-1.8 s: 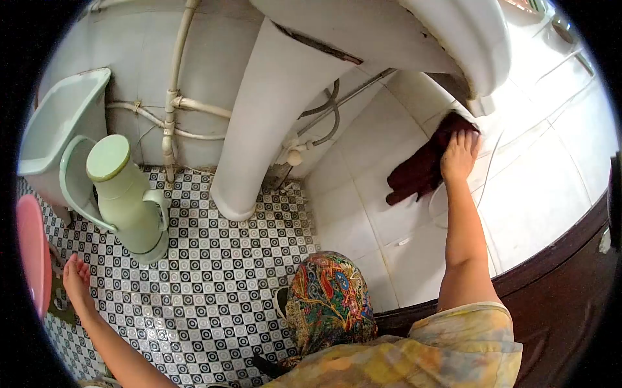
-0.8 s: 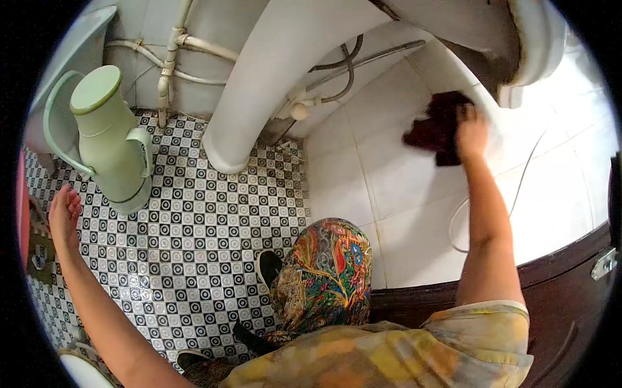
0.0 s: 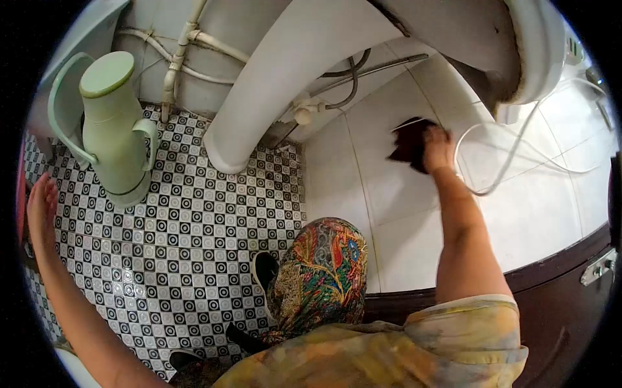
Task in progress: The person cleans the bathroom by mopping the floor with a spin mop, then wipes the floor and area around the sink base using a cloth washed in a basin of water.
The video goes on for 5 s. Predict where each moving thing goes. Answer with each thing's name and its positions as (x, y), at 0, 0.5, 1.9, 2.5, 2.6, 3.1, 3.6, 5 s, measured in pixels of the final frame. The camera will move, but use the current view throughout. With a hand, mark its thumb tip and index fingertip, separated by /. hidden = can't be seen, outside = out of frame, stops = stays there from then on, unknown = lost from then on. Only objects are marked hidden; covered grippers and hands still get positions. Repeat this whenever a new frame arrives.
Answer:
dark red cloth: (414, 145) (423, 190) (460, 131) (343, 203) (347, 219) (422, 209) hidden (258, 193)
right hand: (428, 145)/(427, 132) (438, 192)/(433, 175) (468, 140)/(478, 122) (357, 213)/(352, 198) (354, 236)/(348, 222) (450, 215)/(448, 193) (355, 256)/(353, 241) (279, 186)/(270, 171)

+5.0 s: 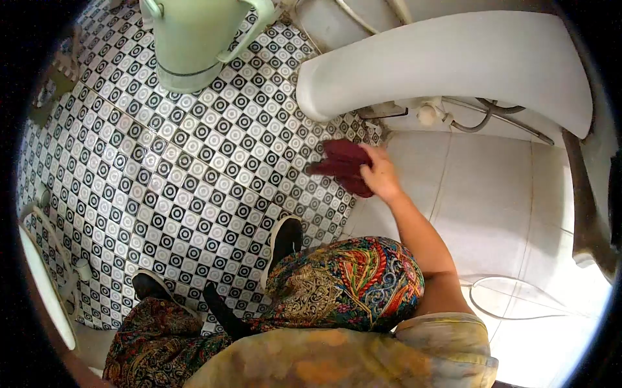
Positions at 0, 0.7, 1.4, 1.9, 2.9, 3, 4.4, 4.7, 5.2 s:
dark red cloth: (345, 165) (278, 163) (278, 163) (278, 163) (273, 182) (279, 185) (317, 171) (361, 164) (268, 170)
small white plastic brush: hidden hidden hidden (239, 174) (143, 231) (147, 233) (152, 222) (149, 228) (150, 220)
right hand: (363, 166)/(362, 145) (381, 146)/(381, 139) (375, 146)/(374, 140) (268, 189)/(245, 177) (288, 196)/(281, 176) (293, 193)/(285, 176) (330, 186)/(332, 171) (357, 169)/(370, 163) (291, 186)/(280, 170)

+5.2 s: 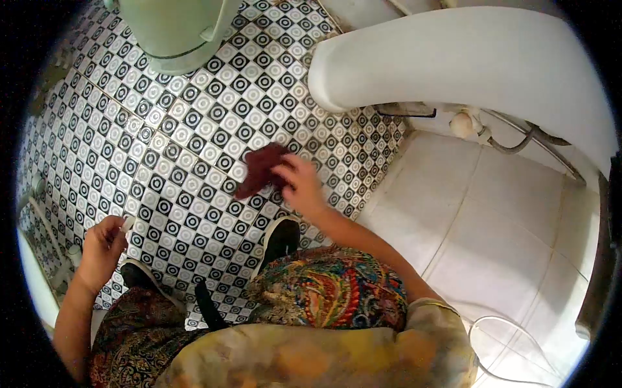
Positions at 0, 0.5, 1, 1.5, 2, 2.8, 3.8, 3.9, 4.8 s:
dark red cloth: (262, 169) (311, 138) (190, 203) (145, 201) (124, 196) hidden hidden hidden (84, 217)
small white plastic brush: (127, 223) (123, 227) (92, 222) (65, 222) (30, 196) hidden hidden hidden hidden
left hand: (122, 234)/(125, 232) (117, 240)/(119, 235) (90, 236)/(93, 232) (66, 237)/(69, 236) (32, 212)/(35, 207) unknown
right hand: (289, 187)/(278, 169) (299, 161)/(308, 137) (211, 163)/(182, 168) (149, 194)/(136, 170) (129, 190)/(112, 169) unknown

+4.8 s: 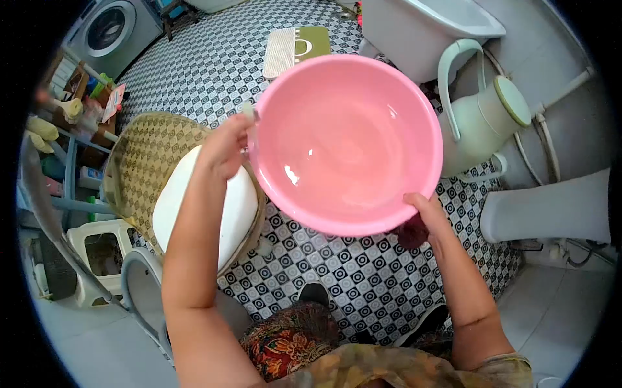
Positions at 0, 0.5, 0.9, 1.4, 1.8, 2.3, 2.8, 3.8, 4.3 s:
dark red cloth: (413, 233) (420, 283) (415, 285) (407, 288) (430, 292) (447, 295) (440, 290) (406, 247) (382, 230)
pink plastic basin: (345, 145) (370, 212) (368, 218) stops
small white plastic brush: (249, 113) (309, 196) (309, 200) (311, 203) (311, 203) (324, 176) (320, 182) stops
left hand: (252, 117)/(257, 116) (313, 201)/(315, 202) (312, 206)/(314, 205) (313, 209)/(315, 209) (314, 209)/(314, 209) (314, 177)/(317, 173) (314, 178)/(311, 173) (302, 153)/(312, 162) (295, 154)/(306, 166)
right hand: (408, 196)/(406, 181) (417, 256)/(417, 243) (411, 261)/(411, 249) (402, 265)/(400, 258) (416, 282)/(415, 286) (436, 293)/(430, 290) (429, 284)/(422, 281) (402, 244)/(401, 238) (385, 233)/(384, 224)

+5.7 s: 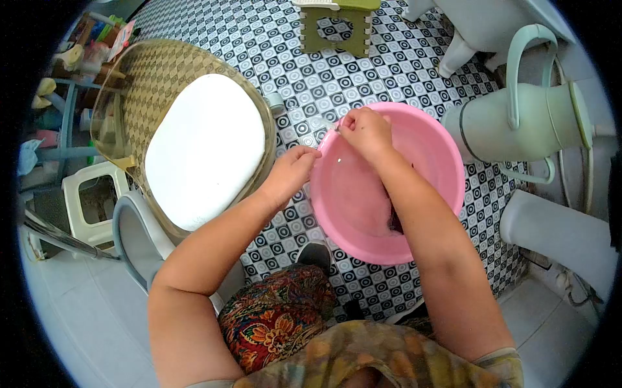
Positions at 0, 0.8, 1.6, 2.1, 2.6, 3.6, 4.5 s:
dark red cloth: (396, 215) (396, 215) (415, 203) (472, 232) (507, 252) (497, 282) (499, 277)
left hand: (313, 156)/(321, 158) (323, 160)/(331, 136) (343, 172)/(353, 160) (373, 191)/(375, 184) (430, 181)/(429, 195) (391, 220)/(387, 218) (383, 215)/(377, 216)
right hand: (344, 128)/(348, 126) (353, 117)/(349, 112) (401, 231)/(400, 189) (432, 200)/(421, 192) (464, 212)/(450, 208) (477, 286)/(491, 279) (483, 287)/(491, 286)

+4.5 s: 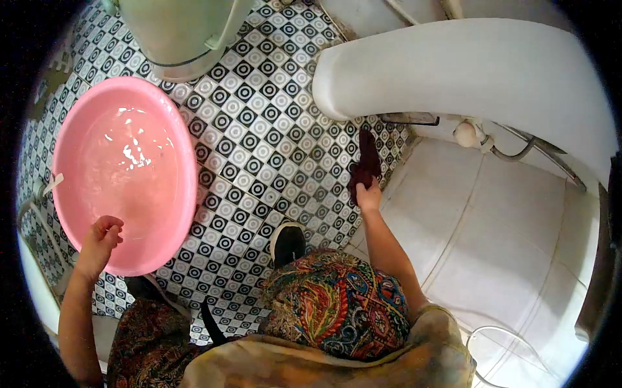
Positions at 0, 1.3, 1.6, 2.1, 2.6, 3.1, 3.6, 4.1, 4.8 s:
dark red cloth: (364, 167) (373, 162) (347, 200) (351, 191) (292, 114) (350, 179) (372, 179) (403, 142) (381, 143)
left hand: (116, 226)/(119, 227) (114, 236)/(117, 235) (120, 222)/(124, 223) (116, 234)/(119, 234) (110, 227)/(113, 226) (109, 230)/(114, 229) (101, 226)/(104, 224) (93, 259)/(95, 256) (101, 236)/(103, 235)
right hand: (358, 184)/(370, 175) (373, 188)/(380, 170) (346, 225)/(353, 209) (344, 217)/(361, 193) (290, 127)/(301, 108) (350, 188)/(360, 176) (387, 179)/(379, 181) (391, 152)/(402, 151) (374, 158)/(383, 155)

